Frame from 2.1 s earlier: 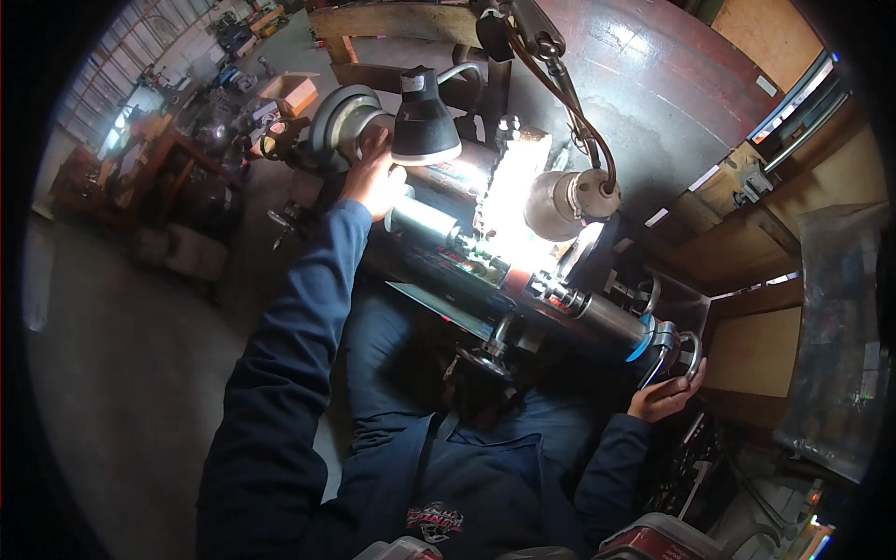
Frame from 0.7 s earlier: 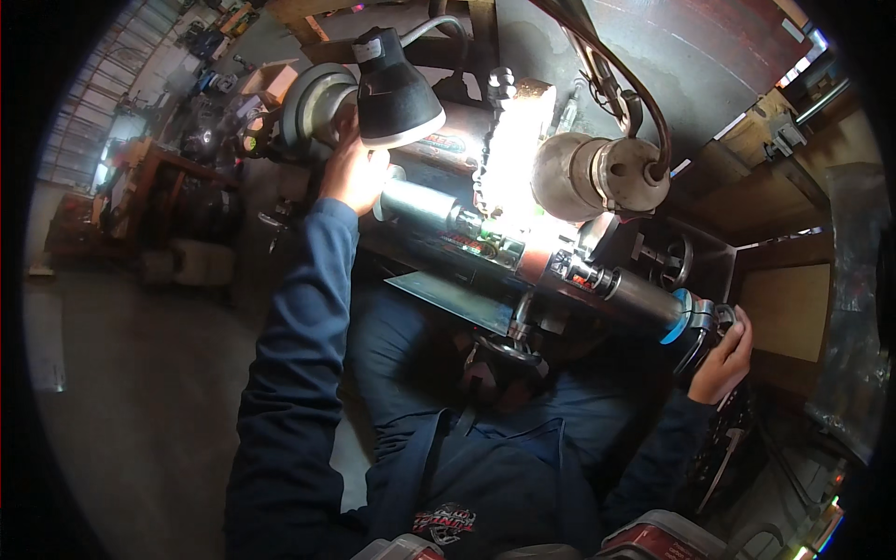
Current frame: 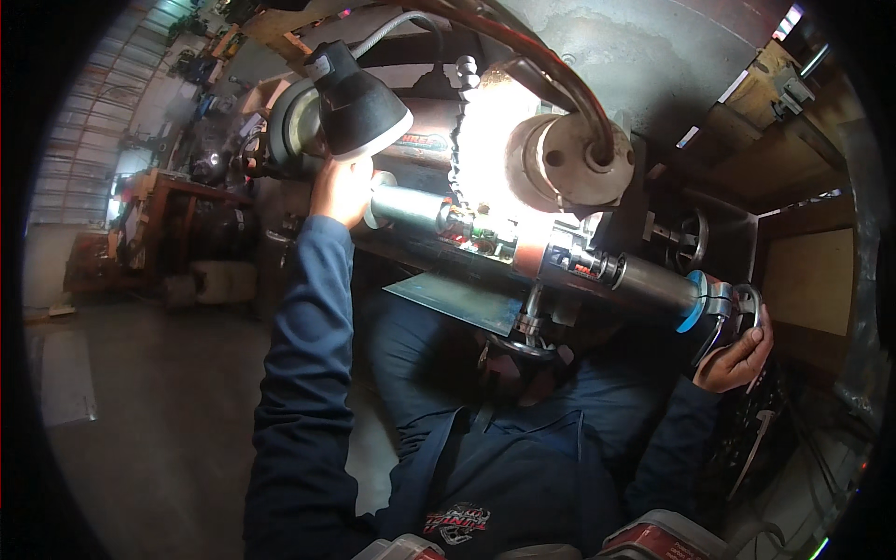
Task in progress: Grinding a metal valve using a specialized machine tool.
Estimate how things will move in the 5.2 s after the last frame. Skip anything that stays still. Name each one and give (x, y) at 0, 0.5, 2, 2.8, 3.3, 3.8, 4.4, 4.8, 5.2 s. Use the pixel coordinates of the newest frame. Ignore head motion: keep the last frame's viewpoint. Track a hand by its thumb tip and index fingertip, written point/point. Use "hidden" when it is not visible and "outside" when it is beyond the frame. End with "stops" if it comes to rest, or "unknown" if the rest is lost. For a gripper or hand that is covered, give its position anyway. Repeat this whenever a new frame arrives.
chrome spindle handwheel: (745, 316) (744, 318) (744, 311) (746, 319) (741, 308) (736, 303) (741, 293) (742, 312) (743, 318)
left hand: (368, 156)/(367, 153) (366, 152)/(365, 155) (378, 148)/(371, 117) (365, 157)/(366, 155) (345, 154)/(328, 134) (519, 365)/(508, 335) (511, 311)/(515, 302) (499, 311)/(502, 300) (496, 302)/(507, 290)
right hand: (763, 329)/(764, 305) (740, 356)/(755, 336) (733, 338)/(745, 327) (746, 352)/(761, 328) (747, 324)/(754, 305) (756, 234)/(763, 250) (754, 264)/(751, 257) (761, 300)/(762, 281) (755, 328)/(765, 304)

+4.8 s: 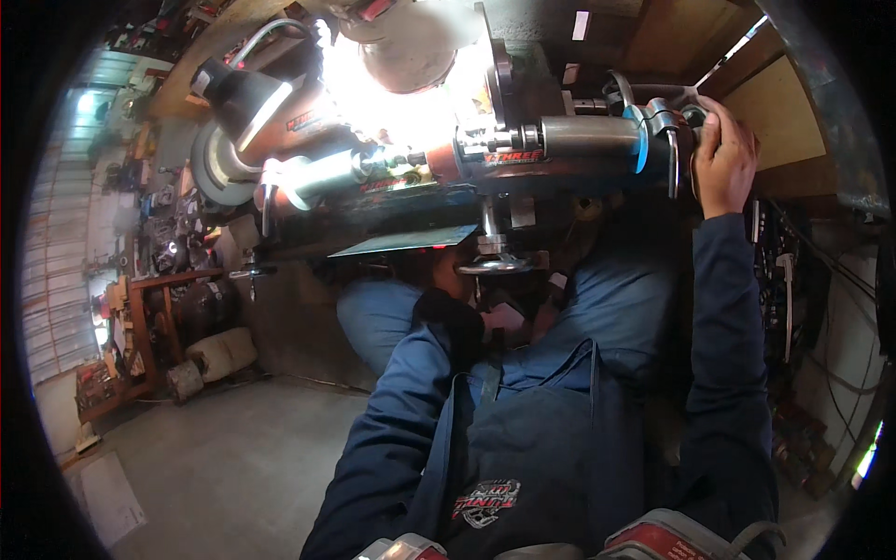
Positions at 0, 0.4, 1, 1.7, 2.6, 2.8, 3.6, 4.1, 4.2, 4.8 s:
chrome spindle handwheel: (699, 137) (702, 138) (695, 141) (694, 135) (721, 132) (717, 136) (725, 127) (715, 139) stops
left hand: (469, 257)/(468, 246) (464, 252)/(470, 236) (386, 337)/(376, 345) (295, 141)/(270, 127) (295, 141)/(269, 120) (297, 140)/(271, 119) unknown
right hand: (711, 115)/(702, 99) (719, 142)/(716, 115) (675, 86)/(678, 90) (703, 111)/(697, 90) (721, 97)/(716, 84) (733, 130)/(729, 111) (691, 87)/(694, 96) (726, 137)/(726, 118) (729, 162)/(735, 132) (680, 168)/(724, 169)

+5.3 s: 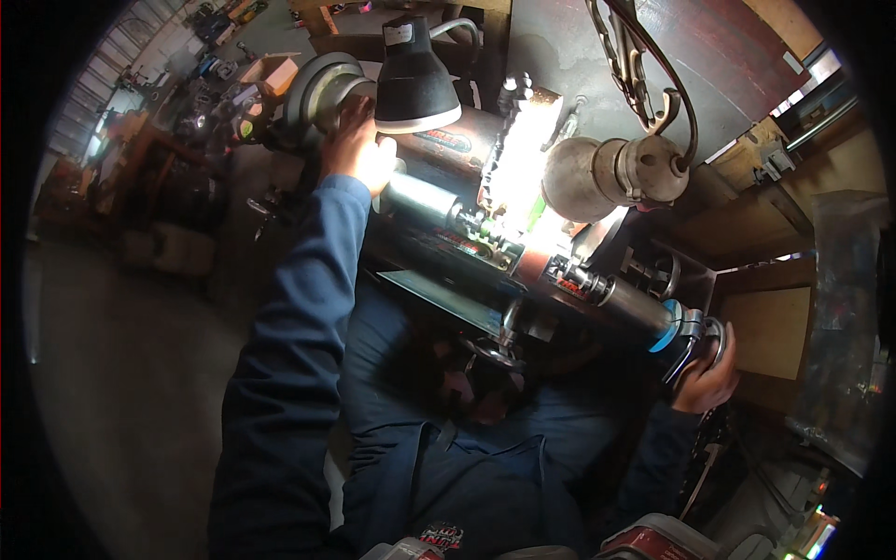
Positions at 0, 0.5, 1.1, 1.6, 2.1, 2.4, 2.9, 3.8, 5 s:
right hand: (716, 339)/(730, 323) (723, 351)/(727, 334) (725, 329)/(725, 316) (713, 297)/(706, 314) (720, 358)/(731, 343) (690, 377)/(717, 373) (719, 343)/(727, 328) (716, 347)/(726, 330) (702, 375)/(720, 359)

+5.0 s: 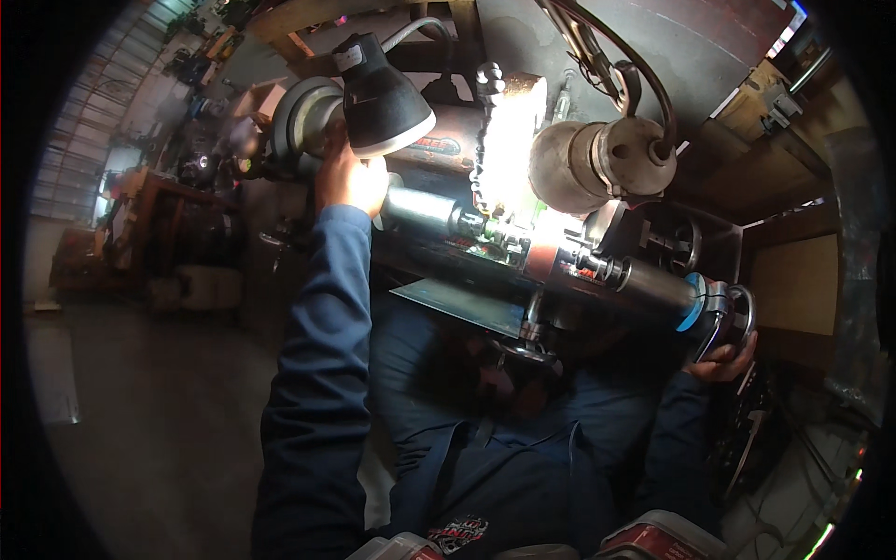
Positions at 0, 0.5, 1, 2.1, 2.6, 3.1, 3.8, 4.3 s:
left hand: (371, 149)/(353, 126) (369, 155)/(356, 144) (372, 155)/(352, 125) (368, 157)/(354, 148) (373, 160)/(360, 149) (379, 163)/(366, 151) (368, 159)/(360, 154) (369, 161)/(365, 164)
right hand: (734, 346)/(751, 327) (708, 343)/(734, 338) (742, 277)/(745, 267) (753, 297)/(750, 285) (749, 304)/(748, 289) (721, 352)/(743, 354) (746, 318)/(747, 300) (723, 348)/(748, 339)

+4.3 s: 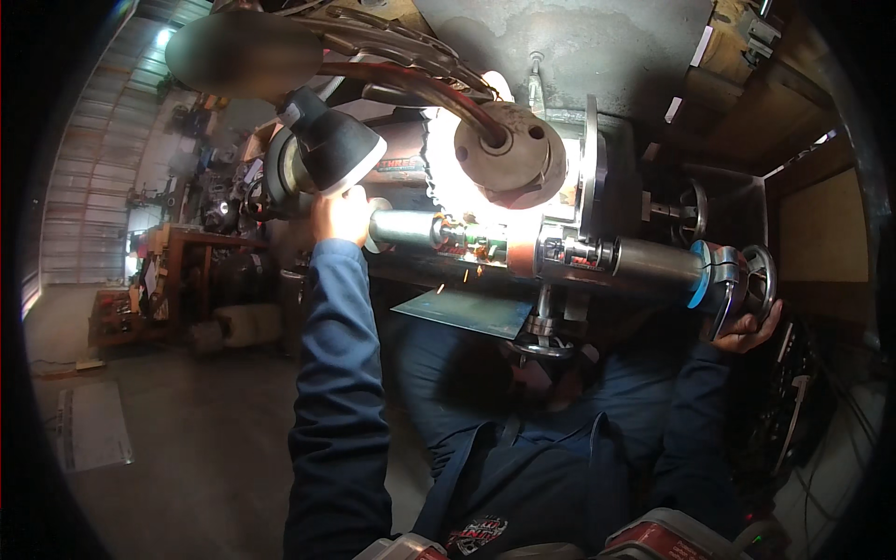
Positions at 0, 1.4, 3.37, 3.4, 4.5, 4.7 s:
left hand: (358, 188)/(357, 190) (367, 171)/(340, 146) (362, 180)/(336, 154) (363, 181)/(338, 155) (559, 354)/(523, 298) (560, 329)/(524, 283)
right hand: (749, 319)/(777, 304) (777, 296)/(783, 268) (762, 320)/(780, 295) (757, 327)/(779, 305) (738, 300)/(767, 282) (755, 292)/(777, 266)

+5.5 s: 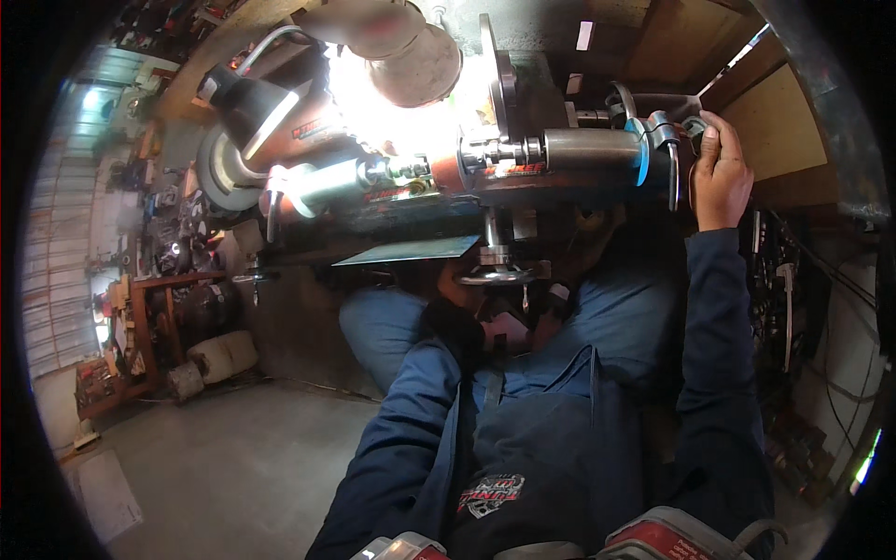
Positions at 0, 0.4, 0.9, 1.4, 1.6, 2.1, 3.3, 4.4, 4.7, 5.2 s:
chrome spindle handwheel: (697, 147) (702, 161) (693, 137) (701, 148) (700, 144) (714, 152) (722, 134) (714, 145) stops
left hand: (482, 266)/(476, 254) (402, 316)/(372, 301) (316, 302)/(298, 289) (299, 150)/(270, 130) (295, 150)/(252, 141) (292, 150)/(252, 142) (291, 150)/(248, 143) (290, 146)/(249, 141) (287, 150)/(247, 146) (286, 151)/(244, 147)
right hand: (709, 127)/(703, 113) (703, 171)/(713, 149) (690, 91)/(697, 86) (702, 141)/(707, 111) (687, 114)/(683, 112) (689, 95)/(694, 107) (684, 83)/(698, 102) (732, 119)/(727, 99) (670, 67)/(682, 100) (713, 102)/(722, 100)

